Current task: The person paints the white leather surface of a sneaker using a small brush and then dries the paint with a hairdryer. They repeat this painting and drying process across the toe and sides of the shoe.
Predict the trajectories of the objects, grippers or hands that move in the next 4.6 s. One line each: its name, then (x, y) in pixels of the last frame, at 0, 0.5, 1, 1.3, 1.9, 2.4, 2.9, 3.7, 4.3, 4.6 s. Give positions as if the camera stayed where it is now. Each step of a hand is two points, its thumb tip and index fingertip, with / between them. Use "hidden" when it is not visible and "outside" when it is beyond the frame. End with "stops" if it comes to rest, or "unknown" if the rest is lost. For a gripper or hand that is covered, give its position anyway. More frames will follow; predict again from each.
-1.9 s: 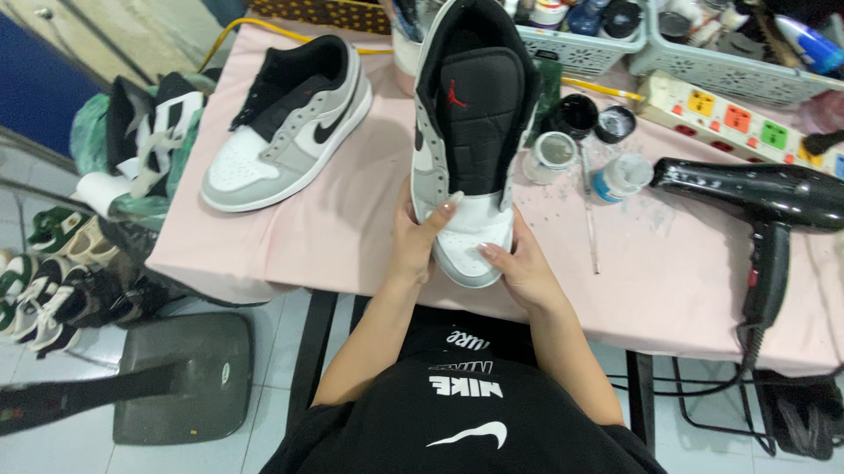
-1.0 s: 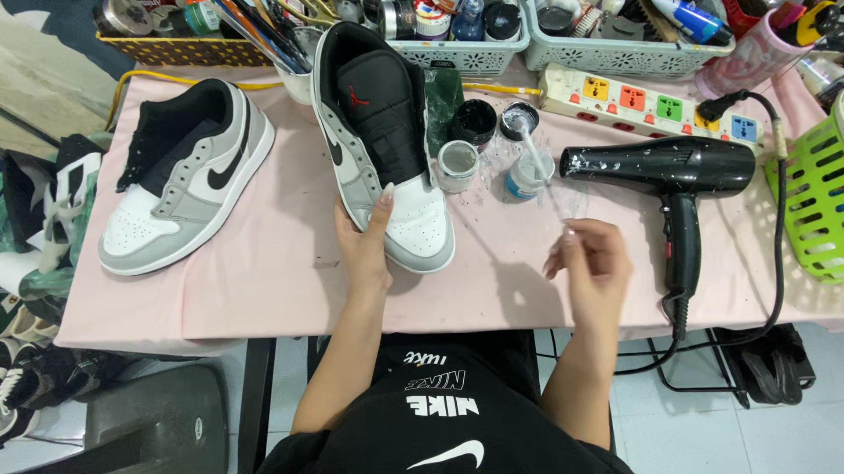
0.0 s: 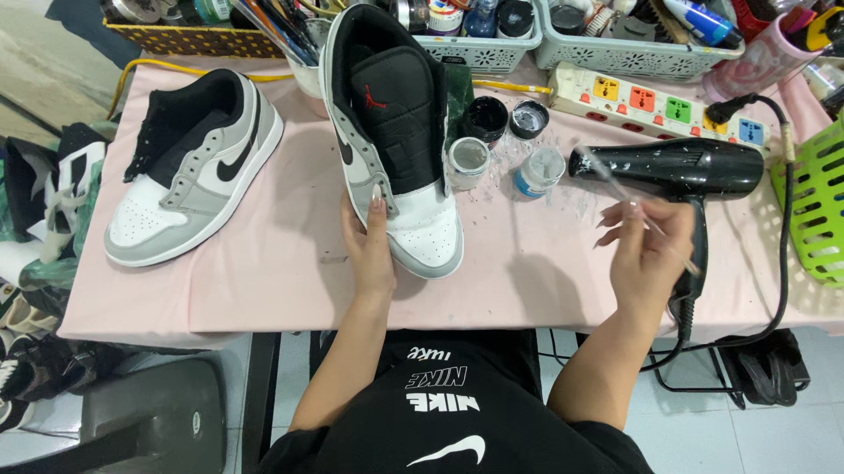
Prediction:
thin paintbrush: (638, 212) (595, 186) (648, 209) (638, 240) (545, 285) (534, 278) (549, 264) (556, 270) (549, 284) (538, 276)
right hand: (634, 204)/(643, 208) (584, 177)/(590, 185) (647, 198)/(649, 206) (666, 243)/(668, 237) (549, 283)/(561, 278) (534, 272)/(542, 270) (543, 258)/(553, 257) (551, 258)/(560, 265) (539, 268)/(549, 273) (540, 264)/(552, 269)

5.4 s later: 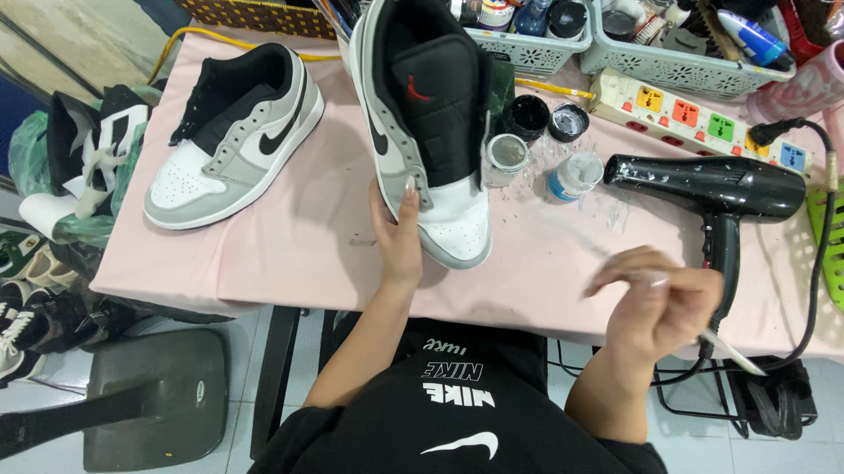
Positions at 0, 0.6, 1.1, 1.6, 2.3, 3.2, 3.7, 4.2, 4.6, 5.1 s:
thin paintbrush: (653, 292) (520, 209) stops
black hairdryer: (717, 195) (717, 195) (730, 196) (727, 231) (719, 270) (713, 266) (720, 275) (718, 279) (713, 279) (703, 279)
right hand: (644, 273)/(638, 276) (685, 251)/(733, 238) (698, 255)/(726, 253) (682, 271)/(709, 271) (710, 256)/(792, 233) (720, 232)/(800, 214) (741, 228)/(823, 215) (745, 227)/(823, 217) (743, 226)/(822, 218) (743, 226)/(817, 221)

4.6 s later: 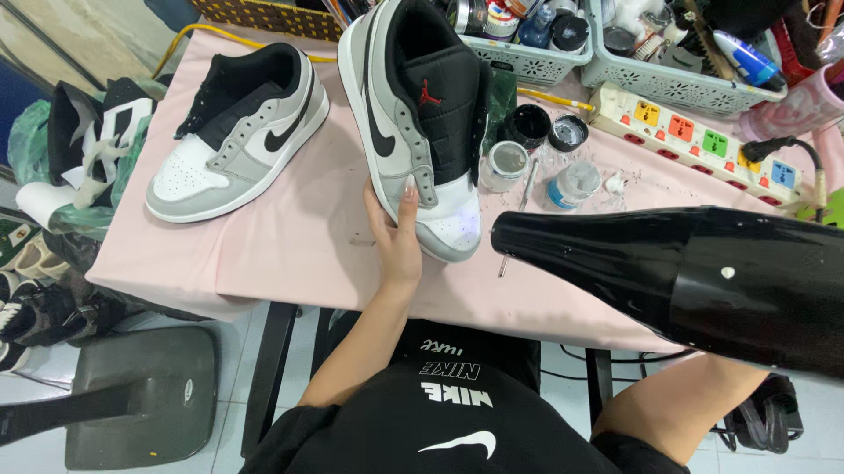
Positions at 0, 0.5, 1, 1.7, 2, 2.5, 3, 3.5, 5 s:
grey and white sneaker: (418, 132) (417, 133) (419, 131) (427, 132) (423, 131) (436, 137) (431, 141) (432, 148) (433, 150)
thin paintbrush: (521, 205) (521, 205) (521, 205) (521, 205) (521, 205) (531, 217) (567, 215) (736, 200) (722, 212)
black hairdryer: (708, 282) (699, 282) (711, 264) (738, 198) (731, 203) stops
left hand: (408, 190)/(390, 165) (406, 190)/(389, 164) (407, 192)/(392, 167) (411, 188)/(393, 162) (412, 187)/(389, 159) (413, 189)/(402, 165) (405, 190)/(398, 169) (406, 191)/(404, 175) (407, 192)/(405, 175)
right hand: (737, 234)/(811, 227) (737, 234)/(807, 230) (739, 232)/(799, 234) (712, 243)/(742, 247) (679, 234)/(693, 221) (519, 227)/(532, 199) (551, 231)/(548, 208) (709, 179)/(664, 169) (697, 180)/(684, 211)

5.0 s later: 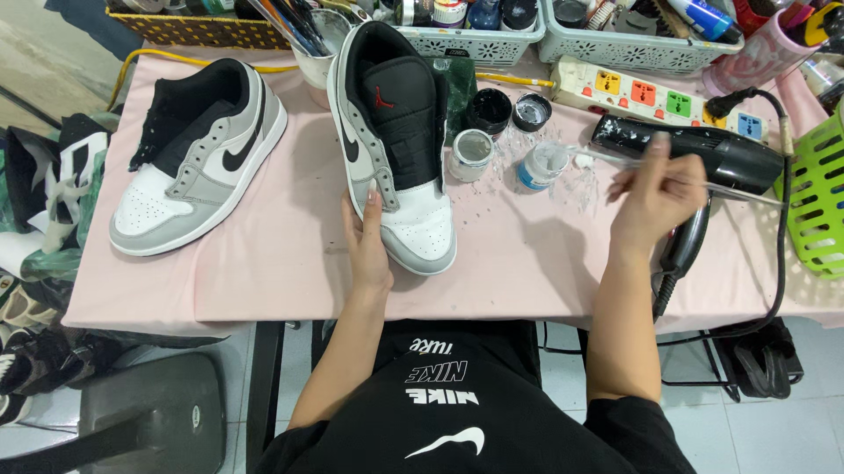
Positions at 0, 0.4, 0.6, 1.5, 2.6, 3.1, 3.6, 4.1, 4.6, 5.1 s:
grey and white sneaker: (393, 149) (397, 149) (397, 150) (401, 143) (404, 141) (395, 144) (393, 141) (362, 134) (300, 184) (314, 199)
thin paintbrush: (675, 176) (640, 174) (659, 177) (521, 244) (555, 230) (589, 237) (476, 251) stops
black hairdryer: (702, 158) (702, 158) (702, 158) (702, 158) (702, 158) (702, 158) (702, 158) (713, 158) (690, 169) (663, 206)
left hand: (371, 195)/(371, 177) (374, 194)/(371, 177) (375, 194)/(372, 177) (375, 198)/(367, 176) (381, 203)/(364, 175) (371, 200)/(368, 174) (376, 198)/(365, 175) (375, 203)/(346, 181) (382, 218)/(364, 204) (382, 226)/(364, 209)
right hand: (659, 143)/(651, 176) (678, 145)/(654, 174) (686, 149)/(666, 177) (510, 226)/(519, 237) (549, 205)/(548, 227) (602, 215)/(596, 216) (590, 212)/(604, 195) (683, 218)/(702, 221) (653, 234)/(695, 223) (630, 241)/(659, 241)

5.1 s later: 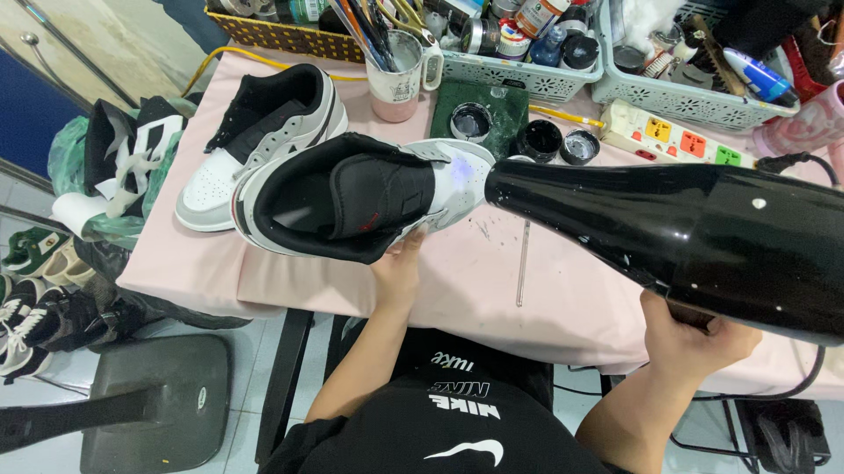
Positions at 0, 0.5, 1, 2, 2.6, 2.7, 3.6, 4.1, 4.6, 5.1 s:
grey and white sneaker: (365, 195) (365, 189) (369, 182) (375, 177) (374, 177) (376, 177) stops
black hairdryer: (699, 245) (708, 251) (721, 270) (712, 286) (698, 285) (698, 285) (701, 288) (691, 278) (686, 283) (697, 288)
left hand: (424, 229)/(408, 211) (422, 228)/(400, 208) (417, 226)/(404, 213) (407, 222)/(356, 195) stops
right hand: (663, 275)/(692, 278) (660, 285)/(706, 280) (664, 283)/(801, 308) (683, 296)/(782, 296) (741, 301)/(821, 290) (741, 298)/(821, 289) (749, 289)/(829, 283) (743, 279)/(820, 274) (750, 278)/(825, 276) (744, 273)/(817, 269)

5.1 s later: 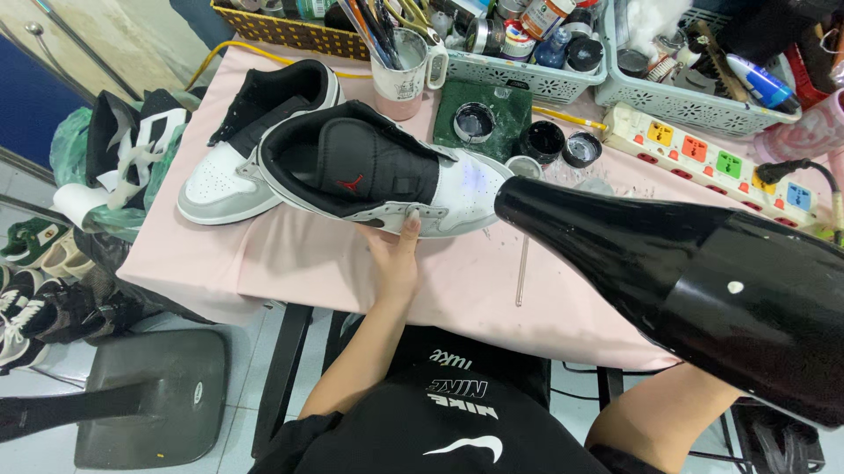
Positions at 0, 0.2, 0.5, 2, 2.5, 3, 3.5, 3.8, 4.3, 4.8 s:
grey and white sneaker: (385, 171) (382, 171) (386, 170) (447, 167) (447, 169) (467, 208) (496, 196) (537, 174) (521, 169) (483, 174)
grey and white sneaker: (247, 138) (247, 138) (247, 138) (247, 138) (247, 138) (247, 138) (277, 131) (293, 135) (385, 152) (384, 161)
black hairdryer: (699, 290) (692, 290) (690, 291) (727, 239) (703, 222) stops
left hand: (416, 219)/(357, 193) (415, 218)/(355, 192) (416, 217)/(356, 190) (426, 200)/(411, 160) (426, 187)/(421, 159) (425, 206)/(437, 187) (267, 99)/(258, 90) (281, 91)/(274, 87) (352, 128)/(340, 129) (365, 144)/(353, 146)
right hand: (746, 276)/(820, 273) (745, 275)/(819, 274) (743, 271)/(814, 271) (700, 285)/(727, 292) (685, 244)/(709, 228) (495, 195)/(479, 184) (542, 166)/(517, 157) (595, 155)/(567, 134) (564, 155)/(541, 141) (503, 155)/(512, 125)

